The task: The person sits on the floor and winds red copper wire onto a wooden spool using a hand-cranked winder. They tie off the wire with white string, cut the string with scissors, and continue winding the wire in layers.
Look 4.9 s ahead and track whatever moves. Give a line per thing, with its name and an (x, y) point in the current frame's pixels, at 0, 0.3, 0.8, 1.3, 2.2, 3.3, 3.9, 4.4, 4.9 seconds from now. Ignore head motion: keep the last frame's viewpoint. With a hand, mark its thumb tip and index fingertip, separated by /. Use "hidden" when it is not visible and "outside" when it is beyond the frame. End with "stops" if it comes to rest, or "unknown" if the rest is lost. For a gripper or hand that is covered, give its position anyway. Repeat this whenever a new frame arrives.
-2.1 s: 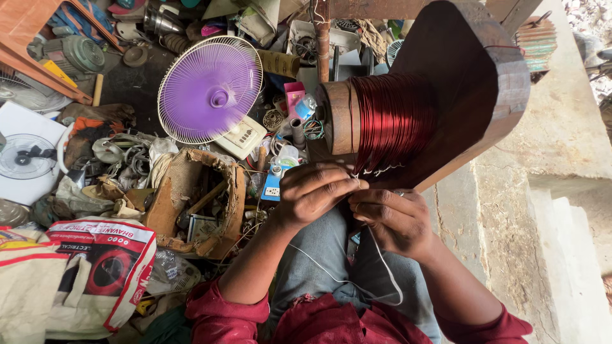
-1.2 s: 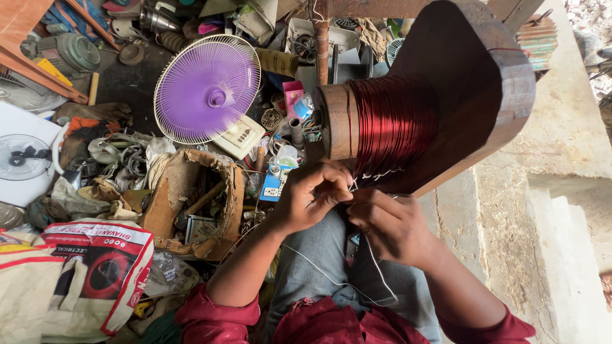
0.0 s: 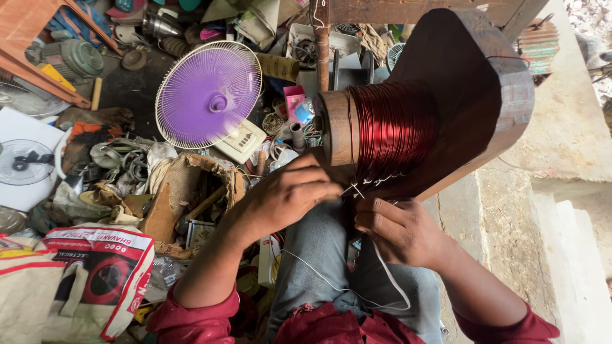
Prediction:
white string: (387, 269) (391, 276) (397, 272) (385, 276) (390, 274) (398, 278) (381, 293) (368, 225) (368, 225)
left hand: (332, 199)/(335, 193) (343, 201)/(336, 199) (339, 196)/(353, 199) (349, 194)/(366, 193) (332, 180)/(333, 184) (349, 198)/(349, 192) (352, 196)/(339, 177) (466, 262)/(469, 225) (459, 267)/(459, 259)
right hand: (366, 227)/(359, 220) (363, 227)/(353, 212) (382, 234)/(364, 219) (375, 237)/(361, 226) (362, 229)/(360, 224) (372, 231)/(369, 225) (337, 246)/(342, 231) (526, 252)/(553, 244) (410, 320)/(410, 327)

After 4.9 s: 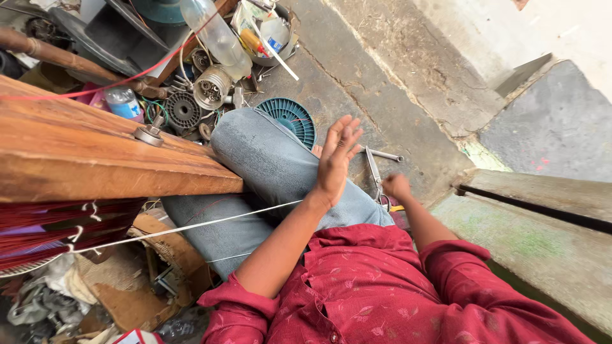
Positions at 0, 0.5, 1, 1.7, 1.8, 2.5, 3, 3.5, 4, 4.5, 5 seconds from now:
white string: (191, 226) (191, 226) (191, 226) (198, 306) (201, 301) (149, 290) (205, 264) (171, 249) (190, 335) (183, 341) (218, 271)
large metal scissors: (376, 179) (375, 171) (411, 98) (311, 175) (311, 175) (270, 178) (226, 182) (219, 180) (195, 194) (202, 191) (227, 197)
left hand: (347, 132)/(351, 117) (346, 138)/(353, 128) (365, 125)/(354, 105) (128, 240)/(84, 232) (148, 212)/(107, 215) (98, 269)/(108, 256) (169, 204)/(104, 217) (140, 213)/(119, 222) (133, 222)/(134, 225) (125, 227)/(129, 231) (219, 247)/(214, 239)
right hand: (372, 177)/(377, 181) (369, 178)/(392, 173) (404, 134)/(413, 100) (352, 217)/(309, 168) (355, 218)/(314, 169) (309, 214)/(292, 181) (266, 225)/(253, 184) (262, 225)/(251, 181) (234, 242)/(229, 188) (244, 234)/(236, 183) (287, 241)/(248, 187)

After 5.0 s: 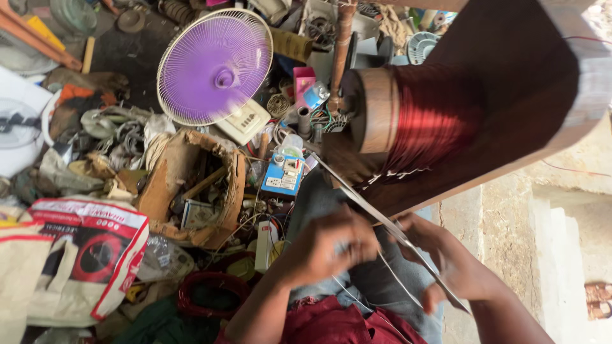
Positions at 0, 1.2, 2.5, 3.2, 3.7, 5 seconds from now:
wooden winder with red copper wire coil: (469, 110) (469, 110) (471, 123) (260, 151) (259, 187) (377, 134)
white string: (392, 272) (326, 294) (282, 277) stops
left hand: (373, 253)/(374, 245) (300, 271)/(298, 271) (345, 51)/(361, 9) (158, 194)/(194, 167) (354, 172)/(352, 112) (381, 110)/(360, 83)
right hand: (435, 304)/(394, 233) (412, 300)/(430, 313) (388, 189)/(418, 167) (309, 177)/(322, 157) (316, 120)/(306, 120) (358, 167)/(359, 161)

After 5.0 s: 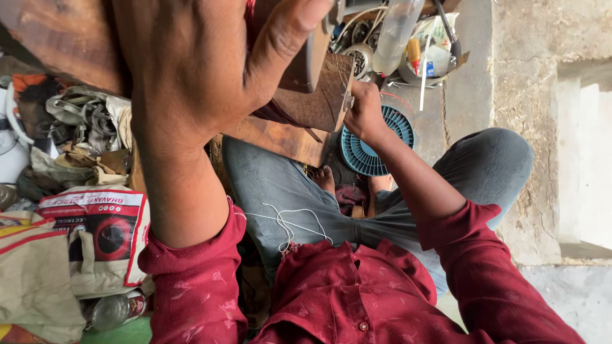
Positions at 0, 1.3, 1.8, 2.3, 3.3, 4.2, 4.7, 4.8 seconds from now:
wooden winder with red copper wire coil: (258, 81) hidden hidden (262, 85) (252, 82) (235, 58) (229, 32) (222, 33)
white string: (287, 226) (284, 219) (283, 217) (304, 237) (292, 222) (305, 217) stops
right hand: (333, 98)/(333, 90) (303, 251)/(294, 250) (299, 242)/(285, 236) (321, 221)/(315, 208) (292, 203)/(285, 198) (392, 25)/(396, 0) (355, 63)/(357, 58) (356, 66)/(356, 65)

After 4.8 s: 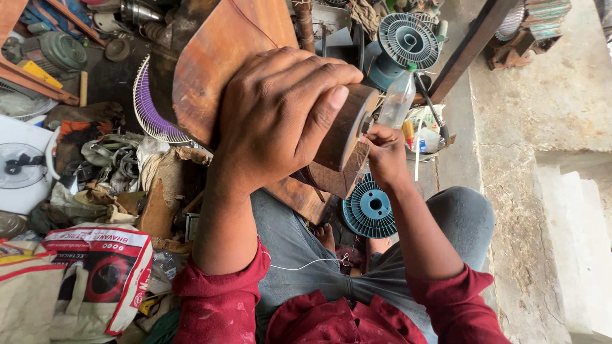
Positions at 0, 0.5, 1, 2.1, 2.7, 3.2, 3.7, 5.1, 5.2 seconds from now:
wooden winder with red copper wire coil: (268, 110) (268, 115) hidden (304, 130) (271, 108) (273, 100) (287, 111) (294, 141) (296, 148)
left hand: (336, 87)/(346, 80) (325, 62)/(333, 59) unknown
right hand: (358, 138)/(358, 137) (358, 139)/(353, 133) (366, 130)/(366, 131) (370, 184)/(366, 171) (366, 156)/(368, 154) (363, 167)/(360, 168) (413, 220)/(405, 220) outside (434, 42)/(431, 34)

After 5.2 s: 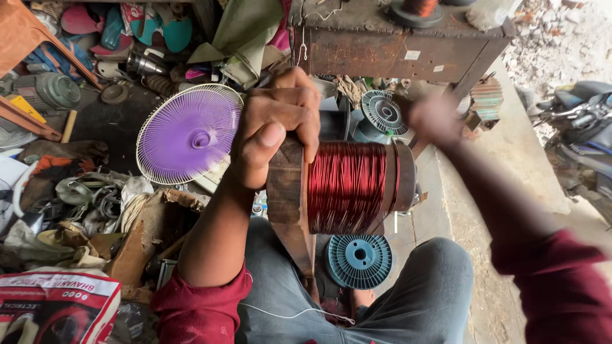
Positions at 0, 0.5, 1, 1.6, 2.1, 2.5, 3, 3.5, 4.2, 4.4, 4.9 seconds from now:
wooden winder with red copper wire coil: (325, 186) (309, 159) (306, 167) (318, 180) (298, 157) (306, 176) (295, 159) (297, 174) (304, 179) (290, 166) (294, 155)
left hand: (275, 120)/(303, 152) (254, 53)/(296, 90) (225, 89)/(286, 120) (241, 128)/(294, 143) (215, 49)/(273, 95) (227, 110)/(278, 137) (219, 64)/(269, 103) (209, 107)/(270, 134) (232, 113)/(284, 133) (202, 78)/(261, 110) (208, 55)/(261, 91)
right hand: (410, 115)/(407, 109) (416, 265)/(402, 258) (366, 217)/(364, 214) (401, 105)/(409, 97) (400, 278)/(389, 262) (372, 162)/(376, 156) (393, 242)/(367, 237) (370, 187)/(361, 181) (390, 88)/(384, 81) (351, 200)/(353, 191) (429, 268)/(413, 257)

